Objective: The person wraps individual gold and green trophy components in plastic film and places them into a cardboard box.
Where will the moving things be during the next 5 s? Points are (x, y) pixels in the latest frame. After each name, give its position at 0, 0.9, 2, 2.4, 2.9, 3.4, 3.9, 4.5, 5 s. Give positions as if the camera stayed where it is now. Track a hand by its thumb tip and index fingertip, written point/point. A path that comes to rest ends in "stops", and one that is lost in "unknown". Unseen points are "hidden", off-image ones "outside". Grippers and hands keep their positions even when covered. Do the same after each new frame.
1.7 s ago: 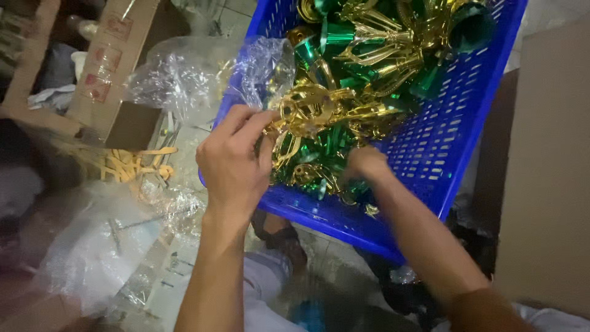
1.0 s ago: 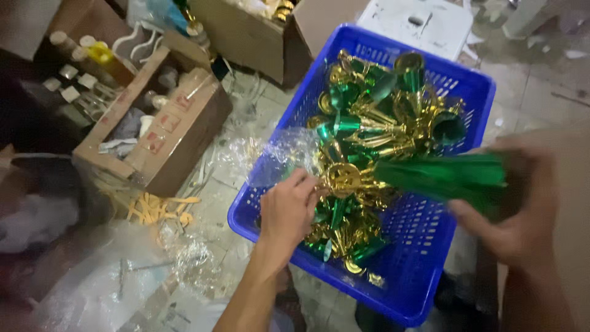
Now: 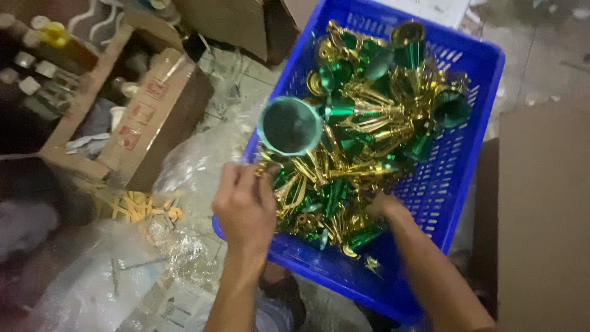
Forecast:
gold openwork trophy frame: (271, 159) (262, 156) (486, 295) outside outside outside (506, 330) outside outside
green conical trophy cup: (289, 129) (278, 128) (530, 271) (559, 315) (568, 307) (565, 296) (571, 291) (578, 302) (589, 311)
round gold trophy lid: hidden hidden (576, 261) outside outside outside outside outside outside
clear plastic bag: (210, 166) (200, 149) (428, 216) (449, 242) (451, 266) (444, 254) (447, 242) (451, 256) (463, 262)
left hand: (268, 171)/(266, 169) (262, 163)/(259, 163) (479, 261)/(449, 262) (501, 299)/(465, 292) (501, 269)/(489, 296) (507, 263)/(482, 281) (505, 250)/(477, 277) (516, 264)/(490, 287) (535, 273)/(498, 293)
right hand: (360, 207)/(375, 195) (289, 145)/(296, 140) outside/(586, 242) outside outside outside outside outside outside

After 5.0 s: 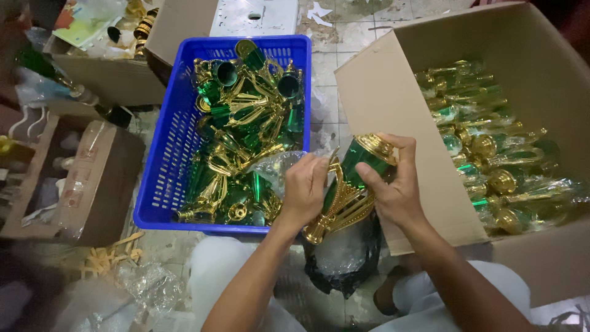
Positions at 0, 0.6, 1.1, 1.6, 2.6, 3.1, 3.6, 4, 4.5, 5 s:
gold openwork trophy frame: (339, 207) (335, 208) (370, 151) (318, 173) (336, 147) (341, 148) (353, 146) (360, 145) (353, 143) (343, 167)
green conical trophy cup: (361, 166) (357, 167) (425, 143) (355, 175) (372, 144) (386, 144) (403, 143) (413, 143) (406, 139) (349, 167)
round gold trophy lid: (374, 148) (368, 149) (469, 137) (383, 174) (402, 141) (417, 146) (424, 142) (430, 139) (439, 134) (359, 158)
clear plastic bag: (286, 171) (283, 171) (297, 164) (297, 174) (356, 141) (356, 139) (374, 147) (378, 148) (365, 144) (334, 160)
left hand: (323, 157)/(323, 184) (318, 158)/(324, 182) (305, 153)/(299, 140) (299, 157)/(303, 146) (383, 203)/(377, 201) (333, 168)/(343, 195) (372, 194)/(368, 224) (330, 165)/(332, 181) (330, 174)/(319, 196) (332, 152)/(331, 142)
right hand: (364, 164)/(383, 136) (347, 190)/(376, 137) (393, 155)/(486, 135) (337, 192)/(398, 170) (357, 155)/(386, 136) (376, 149)/(412, 142) (417, 140)/(422, 138) (407, 134)/(441, 131) (369, 147)/(441, 132) (337, 176)/(365, 149)

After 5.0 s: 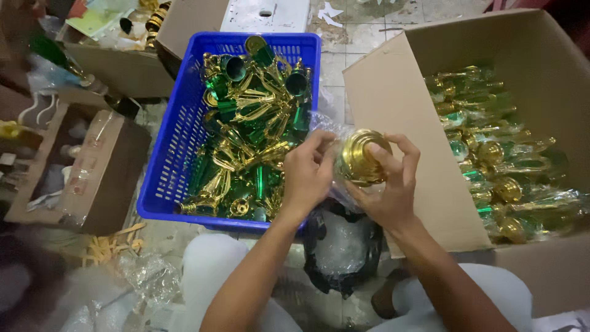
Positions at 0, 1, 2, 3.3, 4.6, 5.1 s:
gold openwork trophy frame: (348, 164) hidden (361, 186) (367, 205) (350, 198) (388, 220)
green conical trophy cup: (355, 164) (356, 183) hidden (367, 186) (369, 175) (374, 200)
round gold trophy lid: (365, 156) (353, 167) (362, 172) (371, 162) (383, 156) (364, 181)
clear plastic bag: (339, 157) (350, 196) (358, 186) (370, 191) (371, 178) (379, 198)
left hand: (338, 148)/(338, 139) (326, 164)/(318, 153) (357, 155)/(360, 154) (371, 152)/(363, 157) (327, 172)/(315, 145) (367, 211)/(357, 162)
right hand: (341, 173)/(372, 147) (353, 195)/(349, 159) (364, 193)/(358, 162) (372, 178)/(381, 170) (354, 204)/(376, 197) (381, 164)/(379, 176)

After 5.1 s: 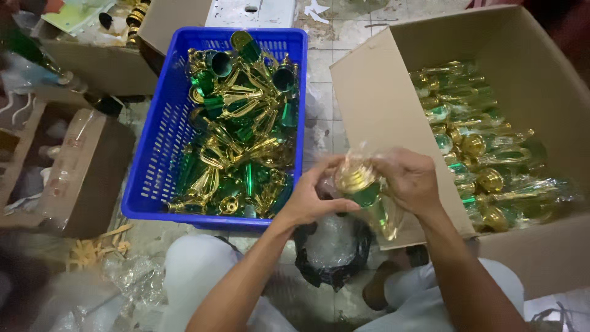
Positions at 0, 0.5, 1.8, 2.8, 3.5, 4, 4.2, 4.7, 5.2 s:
gold openwork trophy frame: (380, 214) hidden (344, 210) (322, 190) (342, 233) (342, 231) (347, 233) (338, 234) (336, 234)
green conical trophy cup: (366, 195) (356, 201) hidden (327, 168) (344, 194) (339, 194) (344, 208) (337, 207) (334, 209)
round gold trophy lid: (356, 175) (349, 182) (334, 162) (332, 149) (349, 168) (336, 175) (339, 178) (336, 176) (331, 176)
clear plastic bag: (371, 192) (353, 188) (337, 184) (329, 174) (341, 209) (339, 216) (343, 220) (335, 221) (333, 221)
left hand: (359, 205)/(348, 157) (362, 188)/(361, 176) (351, 177)/(345, 190) (286, 172)/(286, 165) (294, 164)/(297, 172) (359, 199)/(356, 179) (351, 190)/(358, 182) (349, 190)/(354, 180) (345, 188)/(348, 176)
right hand: (372, 158)/(370, 170) (357, 171)/(354, 172) (333, 195)/(340, 196) (384, 173)/(382, 170) (391, 158)/(400, 176) (350, 177)/(358, 200) (347, 186)/(353, 194) (341, 201)/(348, 206) (334, 194)/(330, 198)

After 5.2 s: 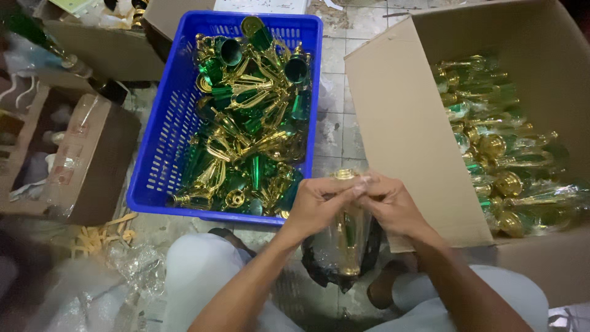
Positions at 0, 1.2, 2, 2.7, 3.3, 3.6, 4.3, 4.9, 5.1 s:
gold openwork trophy frame: (349, 238) (355, 221) (356, 220) (340, 222) (347, 217) (343, 238) (354, 238) (364, 238) (355, 241)
green conical trophy cup: (348, 212) (355, 190) (349, 198) (343, 204) (350, 194) hidden hidden hidden (354, 216)
round gold trophy lid: (346, 177) (356, 165) (357, 170) (348, 171) (352, 170) (355, 180) (359, 175) (364, 176) (356, 179)
clear plastic bag: (347, 224) (351, 210) (354, 211) (342, 212) (347, 208) (345, 222) (355, 211) (359, 225) (354, 225)
left hand: (361, 191)/(365, 178) (342, 185)/(352, 181) (353, 204)/(359, 197) (349, 190)/(346, 181) (346, 188)/(341, 189) (348, 194)/(350, 187) (359, 208)/(353, 211) (362, 201)/(360, 208) (362, 191)/(366, 192)
right hand: (348, 195)/(343, 199) (365, 178)/(355, 178) (359, 188)/(346, 189) (346, 192)/(348, 207) (350, 195)/(340, 192) (355, 183)/(351, 198) (356, 188)/(347, 189) (353, 191)/(345, 186) (362, 197)/(348, 172)

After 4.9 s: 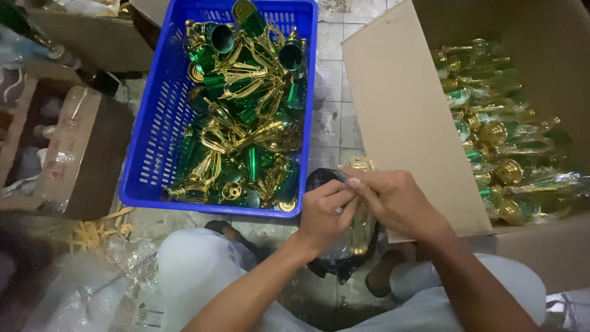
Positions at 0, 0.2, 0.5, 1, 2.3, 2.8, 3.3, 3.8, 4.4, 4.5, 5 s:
gold openwork trophy frame: (360, 231) (352, 233) (345, 204) (348, 208) (330, 222) (327, 218) (348, 203) (332, 201) (338, 208) (350, 216) (362, 208)
green conical trophy cup: hidden (350, 208) (350, 197) (349, 179) (341, 189) (337, 185) (345, 175) (350, 168) (348, 175) (354, 179) (355, 179)
round gold trophy lid: (360, 167) (353, 170) (356, 147) (351, 153) (348, 162) (342, 155) (342, 146) (360, 148) (353, 150) (358, 153) (348, 154)
clear plastic bag: (356, 217) (350, 217) (352, 183) (348, 193) (336, 205) (334, 201) (345, 186) (341, 186) (343, 193) (349, 199) (356, 190)
left hand: (358, 192)/(356, 200) (358, 182)/(362, 183) (354, 172)/(355, 174) (339, 169)/(341, 173) (344, 175)/(350, 174) (341, 168)/(343, 169) (342, 173)/(349, 168) (318, 153)/(325, 156) (335, 161)/(341, 170) (337, 161)/(343, 172) (351, 179)/(360, 174)
right hand: (349, 183)/(341, 177) (358, 188)/(344, 163) (359, 181)/(357, 148) (350, 174)/(345, 167) (362, 178)/(361, 173) (352, 186)/(361, 182) (353, 174)/(357, 178) (367, 173)/(369, 179) (361, 179)/(366, 195) (361, 176)/(365, 194) (359, 175)/(366, 182)

